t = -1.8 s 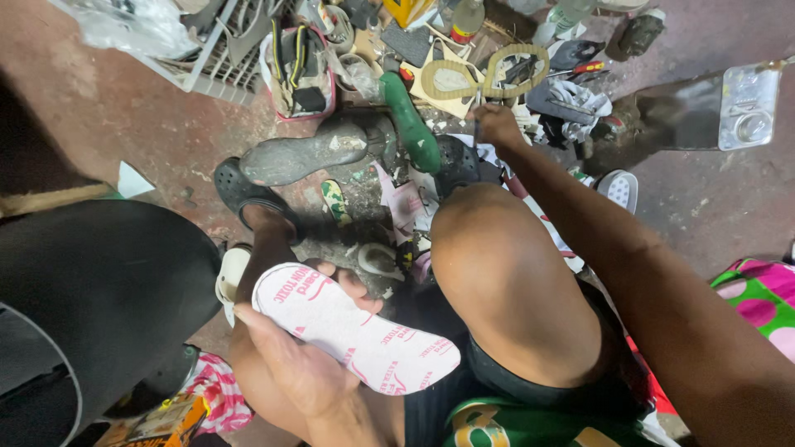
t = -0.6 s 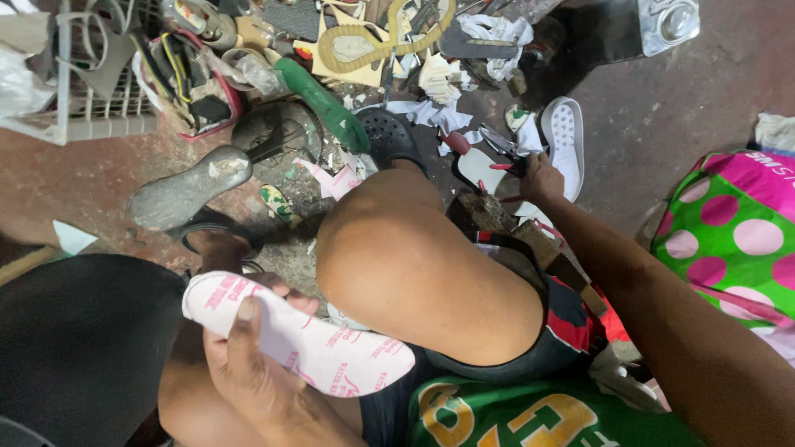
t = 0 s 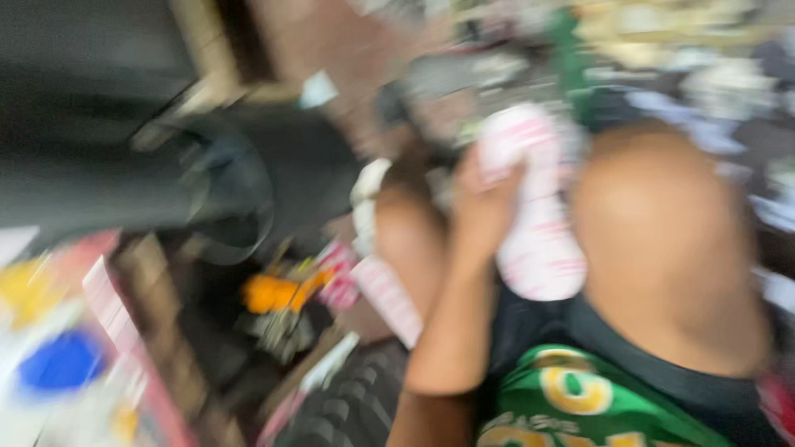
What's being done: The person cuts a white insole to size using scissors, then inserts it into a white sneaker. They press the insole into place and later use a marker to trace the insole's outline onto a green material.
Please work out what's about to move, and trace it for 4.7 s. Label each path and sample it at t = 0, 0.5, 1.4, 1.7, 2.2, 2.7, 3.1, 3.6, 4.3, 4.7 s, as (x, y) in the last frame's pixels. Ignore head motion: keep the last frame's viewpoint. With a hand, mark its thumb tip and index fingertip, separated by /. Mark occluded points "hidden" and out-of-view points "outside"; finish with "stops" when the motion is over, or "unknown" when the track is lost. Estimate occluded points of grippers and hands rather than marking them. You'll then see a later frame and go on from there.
white insole with pink print: (537, 205) (618, 229) (517, 213) (515, 217) (521, 223) (572, 243) (571, 248) (544, 237) (525, 248) (512, 202)
large metal scissors: hidden hidden hidden outside outside (676, 202) (571, 221) (532, 197) (593, 180) (564, 81)
white fabric scrap: hidden hidden hidden (790, 215) outside (757, 319) (741, 278) stops
left hand: (524, 159)/(505, 136) (594, 113)/(583, 103) (503, 165)/(511, 143) (502, 171)/(506, 151) (513, 180)/(516, 156) (628, 247)/(615, 170) (610, 224)/(618, 195) (566, 201)/(570, 162) (538, 201)/(535, 171) (503, 128)/(501, 95)
right hand: (637, 219)/(643, 211) (534, 167)/(538, 156) (752, 234)/(738, 228) outside outside (625, 268)/(698, 240) (617, 302)/(627, 232) (670, 305)/(681, 261) (580, 282)/(594, 253) (575, 201)/(601, 173)

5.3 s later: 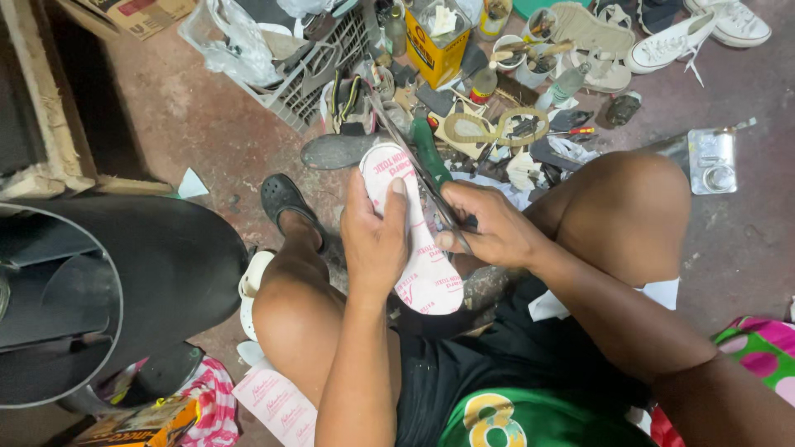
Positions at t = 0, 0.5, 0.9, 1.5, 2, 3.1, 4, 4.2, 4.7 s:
white insole with pink print: (415, 230) (415, 231) (414, 232) (412, 243) (410, 242) (405, 246) (392, 258) (388, 262) (385, 272)
large metal scissors: (420, 174) (424, 177) (424, 178) (427, 178) (424, 179) (425, 180) (429, 194) (428, 196) (428, 201)
left hand: (397, 183)/(389, 167) (402, 187)/(396, 172) (402, 188)/(396, 167) (409, 195)/(407, 176) (406, 194)/(404, 175) (408, 201)/(406, 181) (402, 215)/(402, 185) (401, 216)/(399, 184) (402, 224)/(401, 194)
right hand: (434, 243)/(457, 219) (440, 246)/(461, 223) (442, 250)/(470, 224) (446, 249)/(464, 227) (449, 259)/(459, 221) (446, 255)/(465, 228) (452, 260)/(469, 232) (454, 265)/(473, 233) (457, 267)/(467, 240)

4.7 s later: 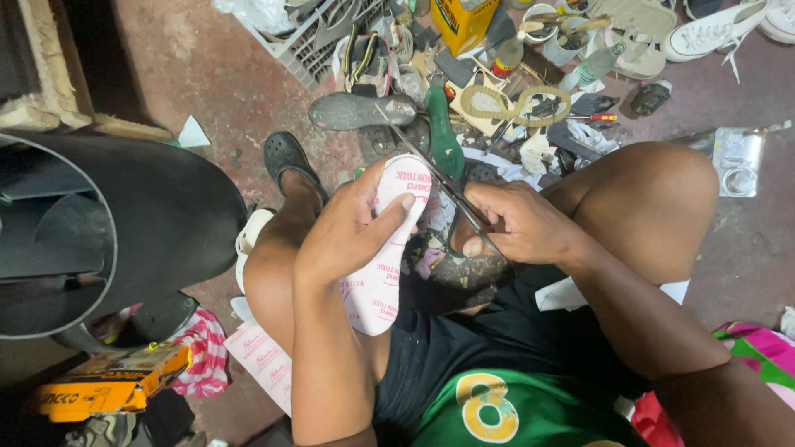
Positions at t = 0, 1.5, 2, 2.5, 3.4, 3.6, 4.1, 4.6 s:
white insole with pink print: (386, 248) (357, 266) (354, 265) (352, 265) (341, 262) (338, 263) (328, 260) (314, 262)
large metal scissors: (440, 179) (421, 195) (419, 192) (426, 193) (423, 196) (428, 196) (427, 196) (422, 204)
left hand: (411, 200)/(413, 167) (389, 199)/(409, 197) (393, 199)/(413, 200) (401, 200)/(415, 200) (398, 203)/(408, 206) (403, 205)/(410, 203) (401, 209)/(405, 207) (397, 210)/(401, 213)
right hand: (462, 252)/(475, 225) (448, 262)/(453, 228) (444, 263)/(458, 233) (450, 265)/(461, 231) (453, 266)/(463, 234) (456, 267)/(457, 231) (466, 266)/(482, 227) (454, 277)/(457, 236)

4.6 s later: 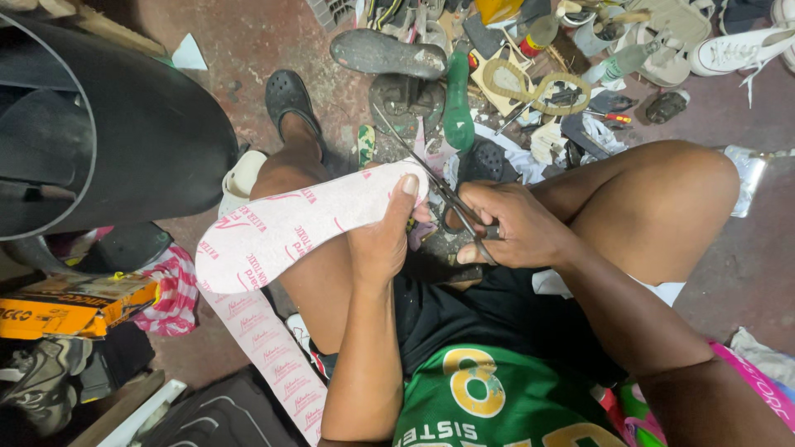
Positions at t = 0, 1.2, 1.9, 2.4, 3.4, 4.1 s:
white insole with pink print: (311, 223) (270, 204) (254, 192) (261, 184) (270, 177) (260, 182)
large metal scissors: (436, 183) (429, 199) (426, 209) (424, 211) (424, 212) (414, 176)
left hand: (410, 183)/(413, 188) (405, 204)/(403, 201) (401, 220)/(400, 215) (403, 220)/(399, 218) (404, 223)/(404, 223) (401, 210)/(402, 205)
right hand: (456, 264)/(466, 222) (465, 278)/(445, 219) (465, 279)/(476, 235) (467, 279)/(478, 237) (461, 275)/(469, 237) (449, 246)/(454, 224)

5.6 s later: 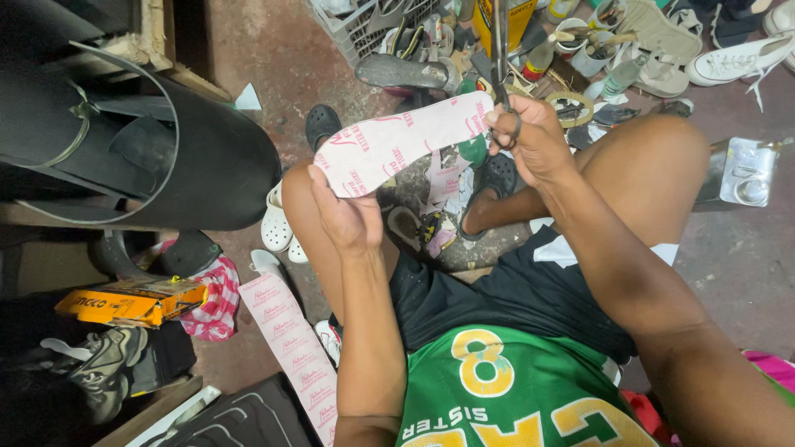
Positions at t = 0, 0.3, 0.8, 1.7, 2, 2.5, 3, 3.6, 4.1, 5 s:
white insole with pink print: (404, 139) (394, 150) (357, 138) (409, 158) (444, 167) (486, 122) (466, 131) (425, 165) (414, 174) (398, 220)
white sneaker with red trim: hidden hidden hidden hidden hidden (329, 282) (347, 304) (302, 260) (259, 189) (342, 167)
left hand: (308, 173)/(332, 142) (297, 176)/(316, 144) (313, 126)/(293, 98) (299, 127)/(367, 110) (331, 136)/(402, 127) (267, 226)/(270, 207) (341, 337)/(311, 331) (287, 277)/(282, 271) (210, 206)/(210, 189) (343, 201)/(329, 194)
right hand: (492, 118)/(493, 118) (483, 123)/(484, 128) (618, 200)/(629, 209) (555, 212)/(574, 207) (564, 150)/(585, 121) (523, 158)/(521, 153) (499, 158)/(497, 157) (475, 185)/(463, 172) (476, 200)/(459, 190) (412, 262)/(404, 199)

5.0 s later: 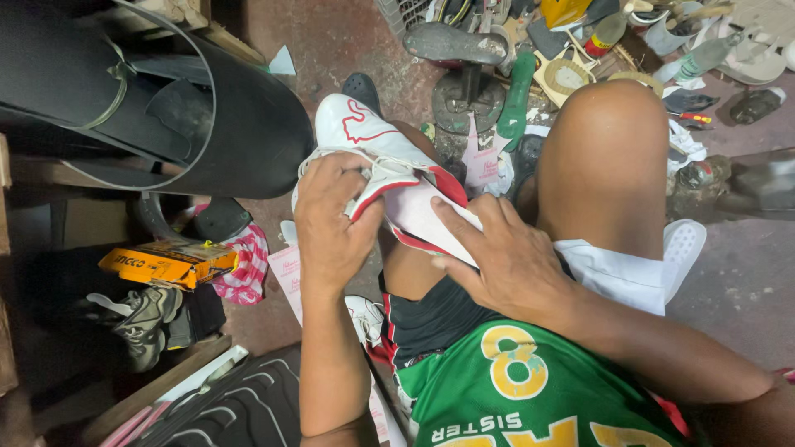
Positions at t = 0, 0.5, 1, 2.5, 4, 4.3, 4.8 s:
white insole with pink print: (432, 221) (448, 252) (485, 293) (491, 303) (537, 265) (527, 261) (507, 250)
white sneaker with red trim: (379, 161) (398, 183) (411, 200) (450, 227) (466, 200) (462, 197) (441, 191)
left hand: (378, 198)/(365, 190) (324, 110)/(339, 90) (328, 133)/(370, 114) (372, 158)/(422, 164) (397, 123)/(422, 115) (401, 116)/(430, 114) (372, 119)/(403, 113)
right hand: (442, 265)/(440, 200) (457, 276)/(451, 228) (478, 291)/(458, 255) (448, 223)/(425, 212) (538, 278)/(544, 238) (532, 296)/(531, 267) (514, 288)/(522, 268)

